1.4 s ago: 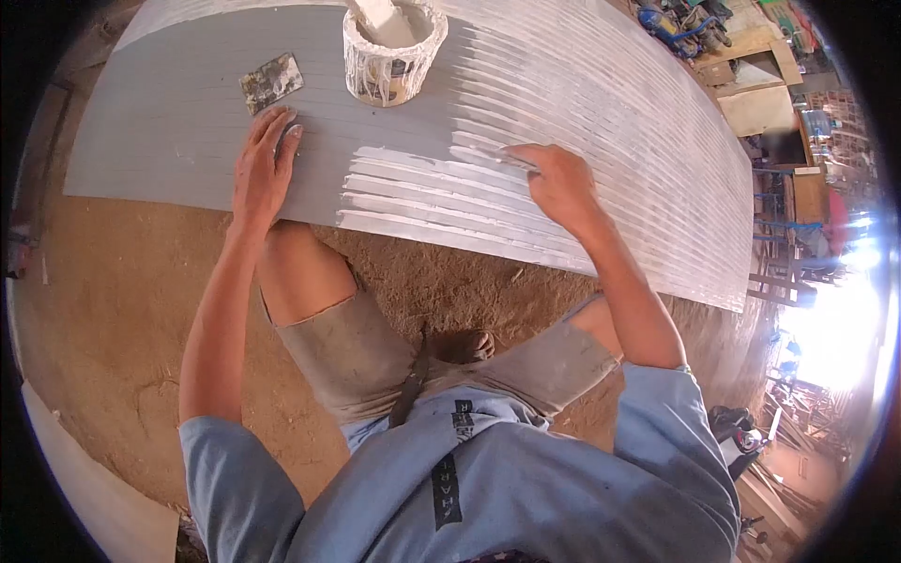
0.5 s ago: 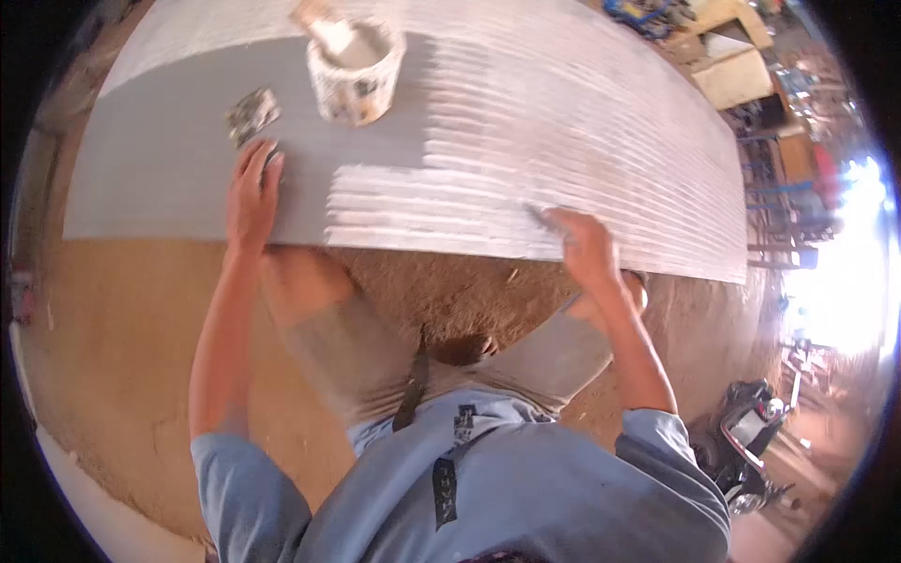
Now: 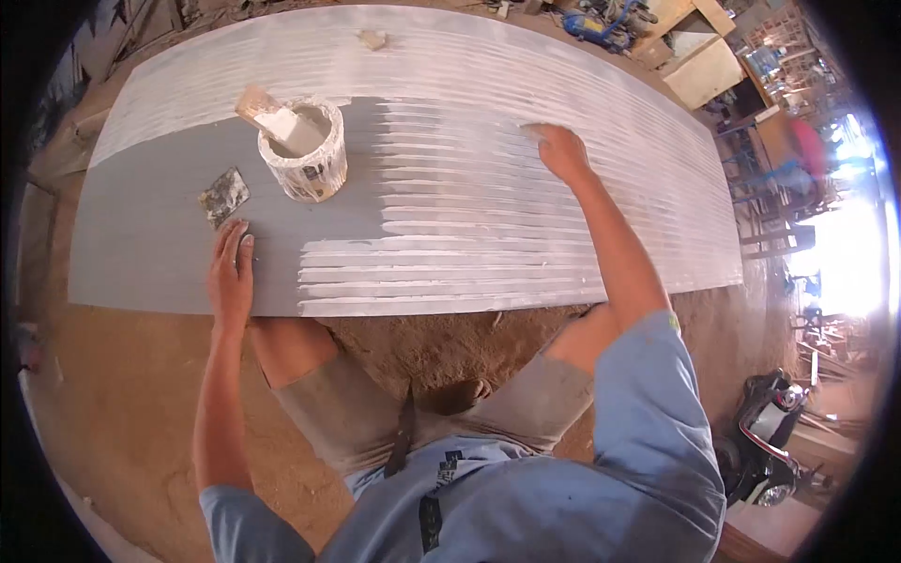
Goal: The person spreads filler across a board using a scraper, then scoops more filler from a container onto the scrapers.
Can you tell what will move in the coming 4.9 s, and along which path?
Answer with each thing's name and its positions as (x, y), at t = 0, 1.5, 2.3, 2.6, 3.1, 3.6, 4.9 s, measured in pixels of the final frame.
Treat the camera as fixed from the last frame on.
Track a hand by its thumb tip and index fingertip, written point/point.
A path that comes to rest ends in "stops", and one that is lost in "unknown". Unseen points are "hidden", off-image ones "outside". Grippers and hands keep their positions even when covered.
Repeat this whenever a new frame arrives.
wide filler-smeared metal scraper: (534, 131) (594, 267) (539, 285) (363, 299) (344, 184) (318, 131) (296, 140)
small crumpled rag: (372, 38) (372, 38) (372, 38) (372, 38) (372, 38) (372, 38) (478, 67)
left hand: (245, 239)/(241, 225) (250, 238)/(247, 223) (251, 239)/(245, 223) (244, 242)/(241, 226) (229, 249)/(226, 233) (214, 242)/(189, 225) (205, 214)/(193, 197)
right hand: (546, 140)/(527, 126) (614, 274)/(593, 256) (547, 307)/(546, 288) (384, 331)/(385, 319) (356, 184)/(350, 183) (355, 132)/(354, 144) (481, 66)/(475, 64)

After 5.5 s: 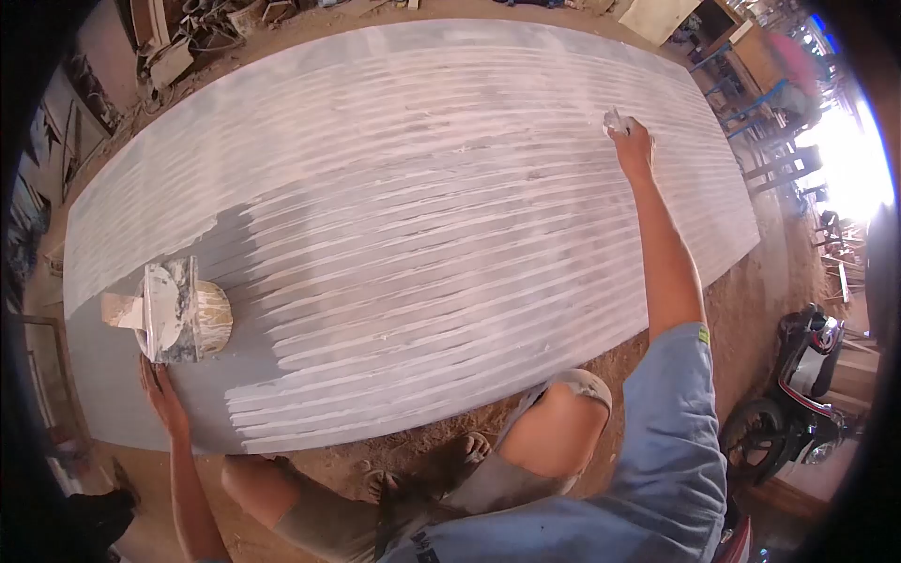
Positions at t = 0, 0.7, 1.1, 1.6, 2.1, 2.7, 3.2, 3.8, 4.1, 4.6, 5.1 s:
small crumpled rag: (614, 122) (585, 119) (475, 131) (293, 172) (552, 126) (326, 162) (244, 182) (519, 128) (498, 121) (355, 141) (221, 195)
right hand: (608, 128)/(617, 127) (584, 126)/(589, 125) (469, 141)/(478, 132) (283, 196)/(292, 177) (542, 134)/(556, 133) (317, 177)/(333, 170) (234, 200)/(251, 204) (507, 134)/(522, 141) (484, 130)/(500, 133) (343, 156)/(361, 149) (216, 214)/(233, 207)

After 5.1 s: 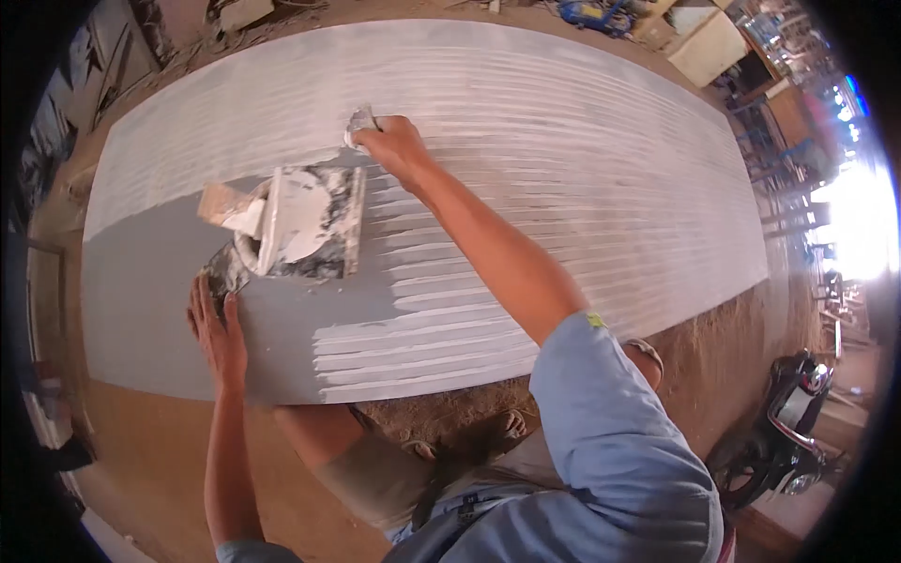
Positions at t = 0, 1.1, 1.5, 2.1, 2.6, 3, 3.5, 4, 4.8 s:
small crumpled rag: (360, 127) (537, 155) (394, 160) (640, 182) (601, 174) (477, 168) (444, 167) (627, 189) (438, 181)
right hand: (360, 141)/(371, 141) (535, 163)/(542, 161) (385, 167)/(397, 165) (637, 183)/(635, 187) (596, 179)/(602, 182) (471, 176)/(483, 177) (443, 181)/(446, 190) (623, 193)/(629, 201) (432, 196)/(447, 196)

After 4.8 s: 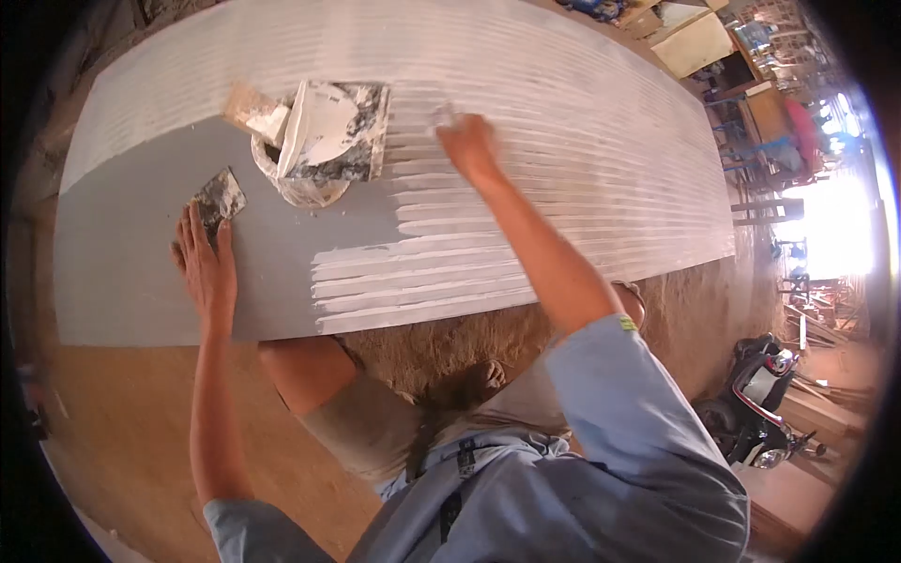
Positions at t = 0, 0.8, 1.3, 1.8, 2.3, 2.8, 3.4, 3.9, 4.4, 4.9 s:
small crumpled rag: (443, 120) (609, 156) (520, 138) (506, 138) (424, 124) (591, 161) (602, 162) (478, 147) (609, 163) (634, 166)
left hand: (221, 224)/(191, 204) (220, 223)/(193, 203) (353, 191)/(261, 152) (345, 181)/(263, 148) (340, 183)/(265, 157) (206, 254)/(174, 238) (199, 249)/(174, 236) (199, 249)/(171, 236) (197, 251)/(174, 239) (200, 249)/(179, 237)
right hand: (438, 133)/(450, 135) (606, 153)/(609, 166) (518, 145)/(526, 149) (502, 148)/(511, 151) (422, 141)/(431, 140) (588, 165)/(583, 167) (596, 163)/(602, 170) (474, 154)/(476, 152) (598, 165)/(602, 163) (629, 165)/(630, 175)

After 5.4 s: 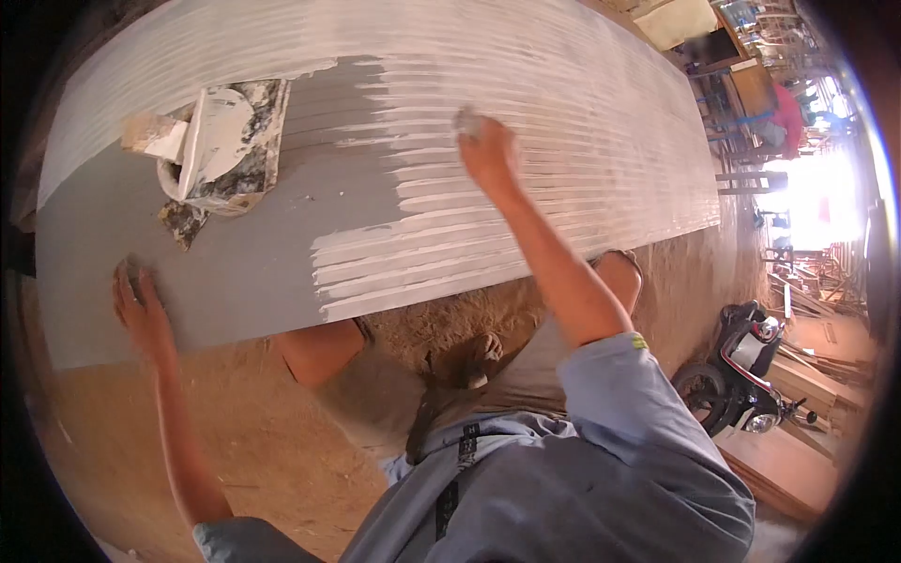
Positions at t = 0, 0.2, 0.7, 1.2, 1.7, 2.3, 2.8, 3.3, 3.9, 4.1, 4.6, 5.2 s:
small crumpled rag: (466, 122) (339, 127) (633, 150) (626, 145) (532, 131) (619, 152) (532, 141) (327, 147) (619, 164) (616, 162) (486, 153) (451, 170)
right hand: (465, 136)/(470, 124) (337, 146)/(358, 141) (622, 153)/(622, 158) (620, 146)/(625, 155) (538, 142)/(542, 136) (616, 154)/(617, 159) (529, 148)/(535, 150) (327, 167)/(336, 153) (615, 164)/(620, 168) (613, 162)/(616, 170) (482, 158)/(491, 150) (442, 178)/(440, 162)

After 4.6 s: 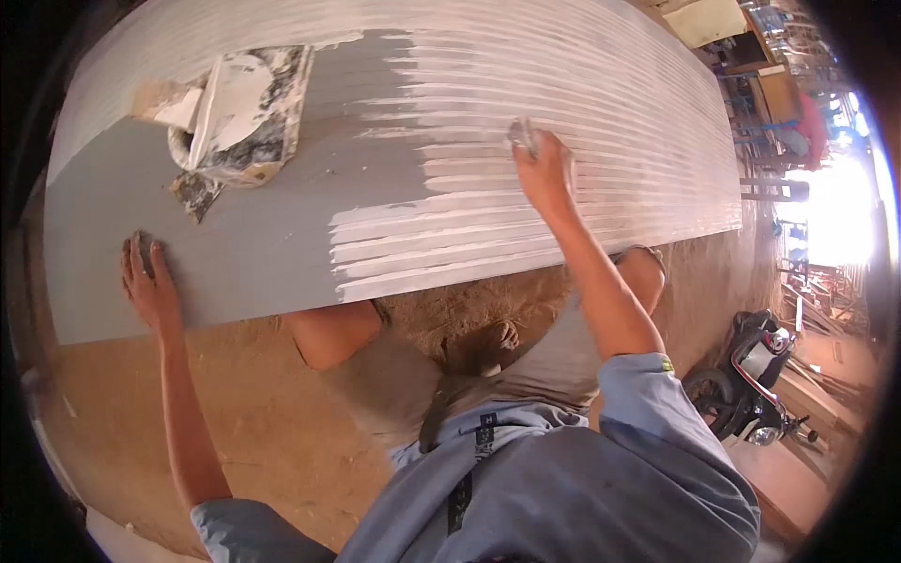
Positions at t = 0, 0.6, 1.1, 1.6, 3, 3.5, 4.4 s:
small crumpled rag: (522, 135) (488, 149) (660, 170) (613, 161) (653, 178) (526, 167) (652, 189)
right hand: (518, 140)/(527, 133) (479, 156)/(477, 141) (654, 172)/(659, 177) (610, 167)/(617, 160) (648, 178)/(651, 185) (527, 175)/(532, 169) (647, 193)/(651, 194)

